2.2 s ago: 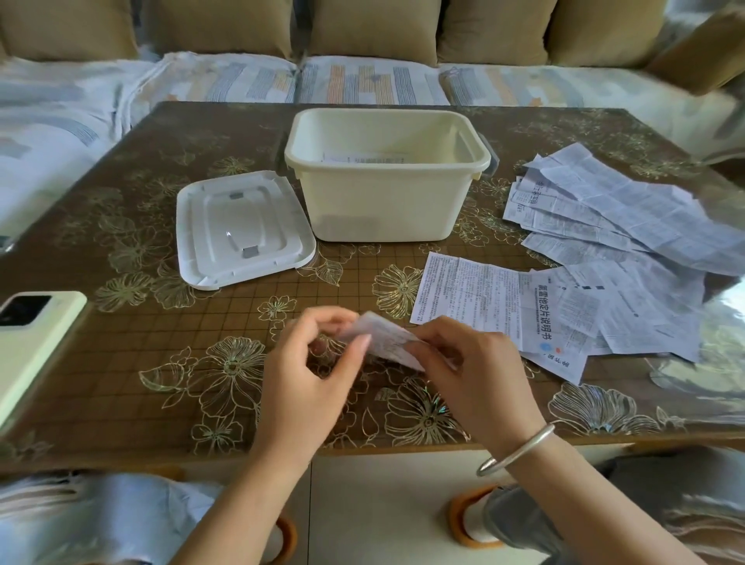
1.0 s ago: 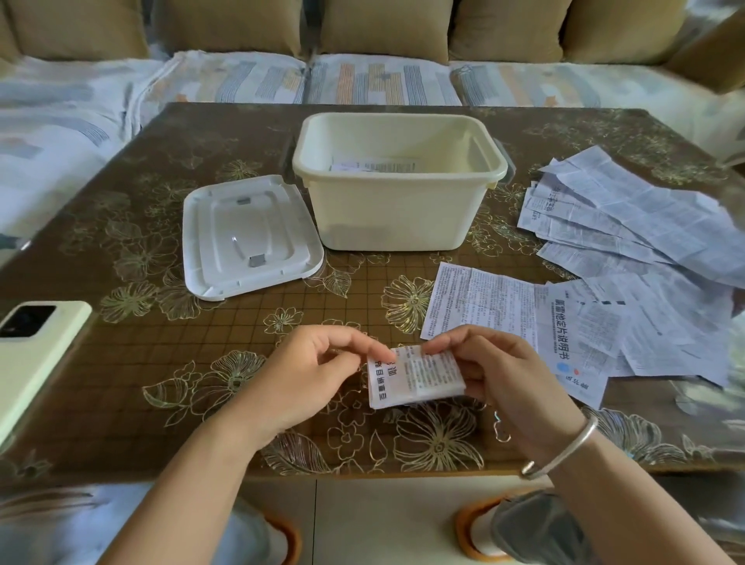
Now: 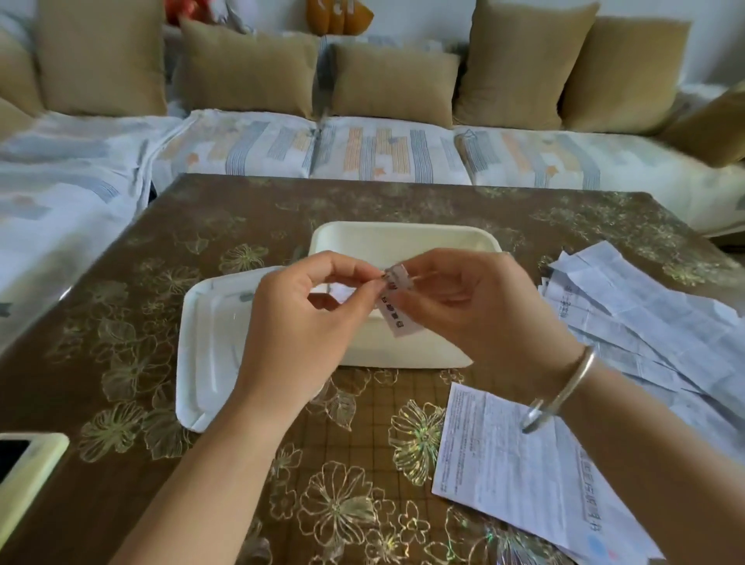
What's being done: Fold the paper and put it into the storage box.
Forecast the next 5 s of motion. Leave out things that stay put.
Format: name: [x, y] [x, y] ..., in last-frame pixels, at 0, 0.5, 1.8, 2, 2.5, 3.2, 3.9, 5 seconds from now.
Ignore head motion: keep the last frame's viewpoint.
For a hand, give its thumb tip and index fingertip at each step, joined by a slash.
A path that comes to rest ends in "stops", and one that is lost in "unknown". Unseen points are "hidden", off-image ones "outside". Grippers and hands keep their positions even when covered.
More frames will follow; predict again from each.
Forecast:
small folded printed leaflet: [397, 299] [386, 283] [384, 289] [389, 285] [397, 318] [390, 321] [388, 306] [373, 285]
left hand: [384, 283]/[386, 281] [296, 246]/[310, 237] [365, 302]/[379, 316] [362, 309]/[367, 319] [349, 295]/[365, 308] [345, 292]/[359, 303] [351, 302]/[357, 305] [347, 290]/[346, 298]
right hand: [388, 294]/[385, 281] [369, 281]/[371, 280] [376, 276]/[374, 281] [384, 271]/[380, 273] [396, 305]/[399, 307] [382, 307]/[388, 310] [383, 298]/[389, 289] [379, 287]/[384, 294]

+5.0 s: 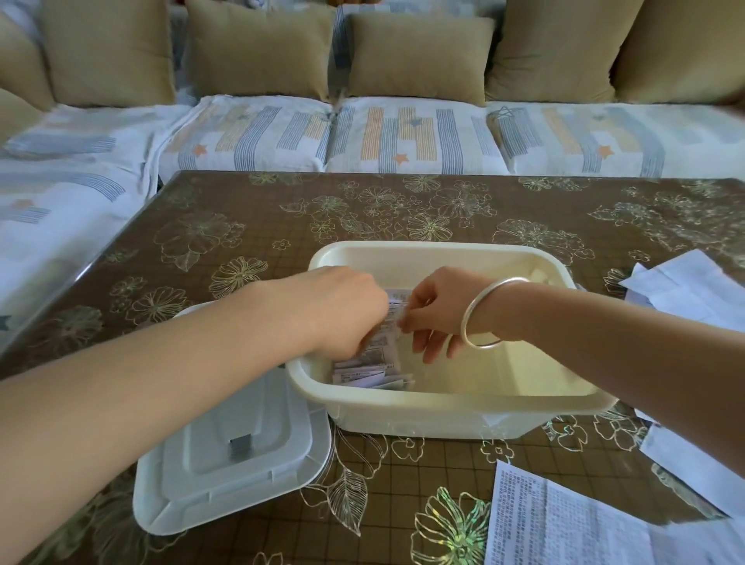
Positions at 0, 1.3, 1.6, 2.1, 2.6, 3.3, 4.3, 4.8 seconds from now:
printed leaflet with blue and red logo: [576, 522] [576, 522] [576, 519] [502, 500] outside [445, 564] outside outside
left hand: [357, 331]/[356, 341] outside outside outside outside outside outside outside
right hand: [400, 325]/[406, 334] [621, 551]/[616, 510] outside/[580, 482] outside outside outside outside outside

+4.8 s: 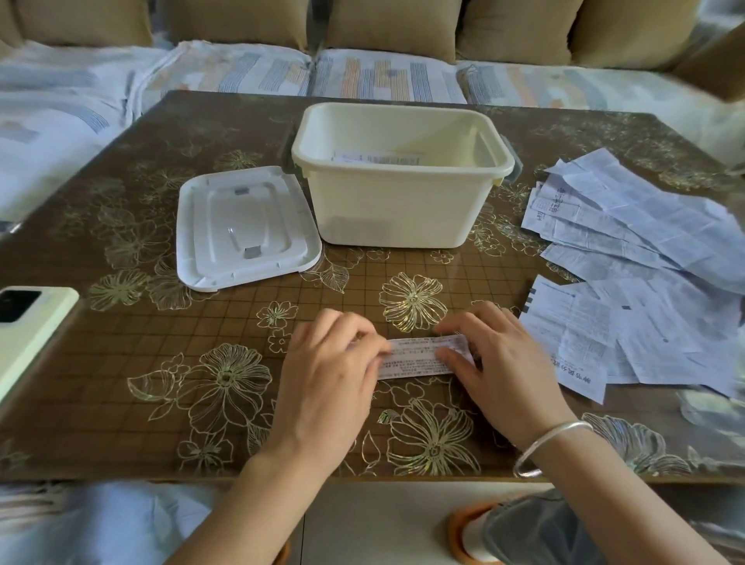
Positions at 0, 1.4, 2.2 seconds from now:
printed leaflet with blue and red logo: [410, 356] [371, 360] [371, 248]
left hand: [375, 359]/[382, 345] [385, 378]/[375, 316] [346, 249]/[360, 254]
right hand: [433, 349]/[435, 330] [428, 396]/[379, 370] [390, 270]/[391, 265]

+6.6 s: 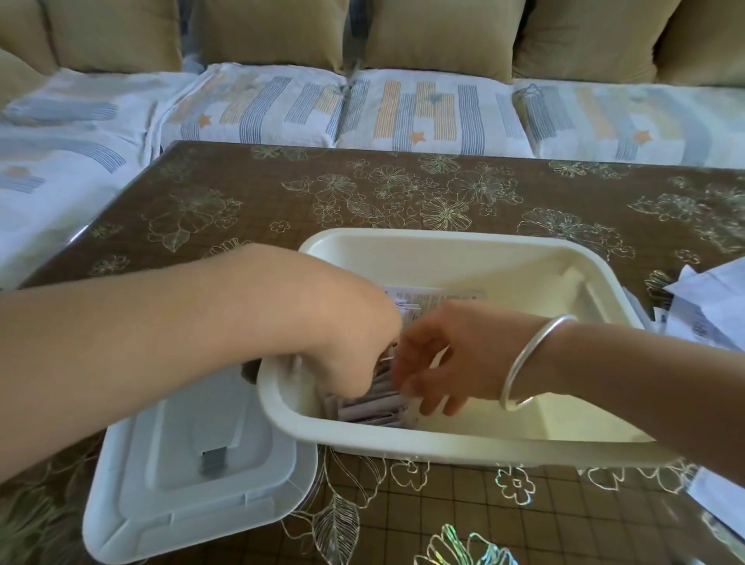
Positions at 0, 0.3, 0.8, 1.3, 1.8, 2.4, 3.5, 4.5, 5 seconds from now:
left hand: [344, 357]/[338, 372] [392, 286]/[405, 314] [388, 289]/[402, 308] [592, 431]/[648, 480] outside outside outside outside outside
right hand: [401, 386]/[398, 388] [397, 400]/[425, 418] [447, 374]/[421, 391] outside outside outside outside outside outside

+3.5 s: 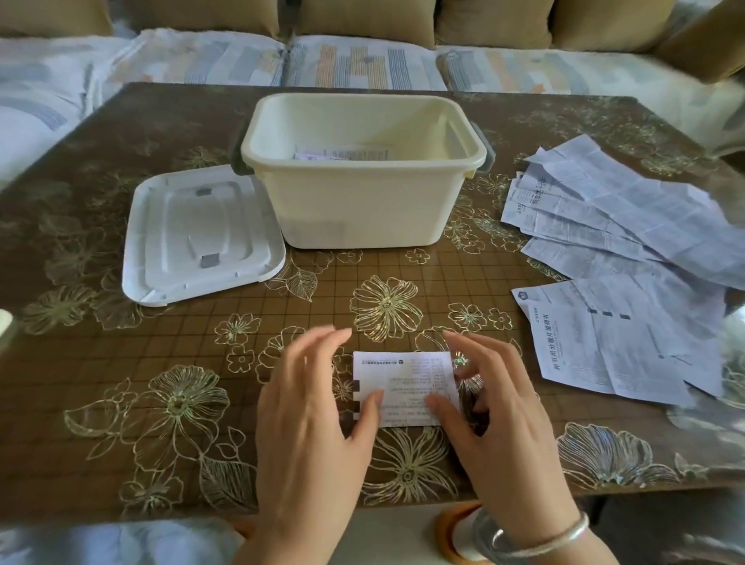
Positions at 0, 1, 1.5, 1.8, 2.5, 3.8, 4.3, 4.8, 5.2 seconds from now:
white leaflet with black edge marks: [404, 388] [402, 388] [386, 368] [392, 390] [344, 228] [345, 147] [348, 148] [337, 138] hidden
left hand: [378, 398]/[352, 342] [373, 388]/[374, 370] [357, 373]/[339, 338] [353, 376]/[363, 369] [313, 215]/[361, 213] [296, 144]/[318, 169] [296, 150]/[314, 170] [301, 159]/[326, 179] [309, 160]/[326, 179]
right hand: [429, 400]/[444, 334] [401, 366]/[418, 376] [408, 373]/[406, 384] [416, 373]/[396, 366] [356, 215]/[350, 172] [351, 149]/[343, 149] [356, 146]/[346, 146] [345, 136]/[331, 137] [320, 164]/[328, 166]

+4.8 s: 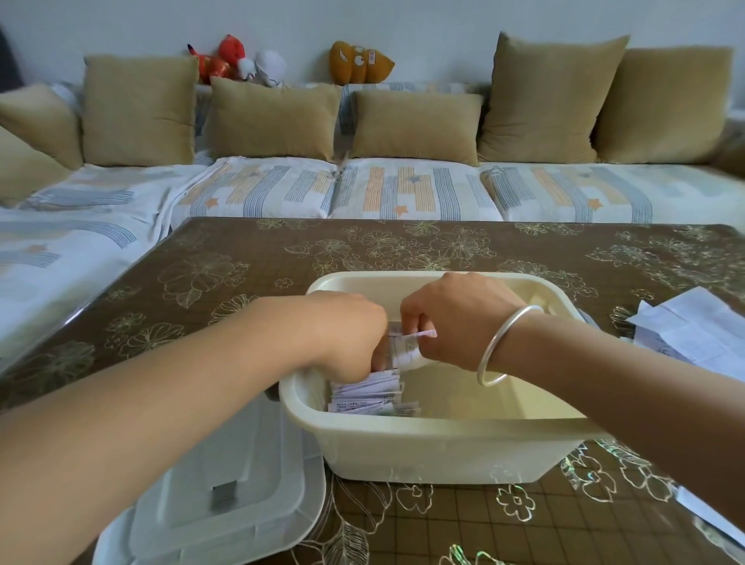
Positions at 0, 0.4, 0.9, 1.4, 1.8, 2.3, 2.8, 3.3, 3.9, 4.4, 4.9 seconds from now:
left hand: [354, 351]/[383, 366] [365, 353]/[383, 369] [317, 317]/[345, 354] [637, 433]/outside outside outside outside outside outside outside outside
right hand: [411, 321]/[393, 318] [377, 349]/[386, 348] [366, 346]/[352, 349] outside outside outside outside outside outside outside outside

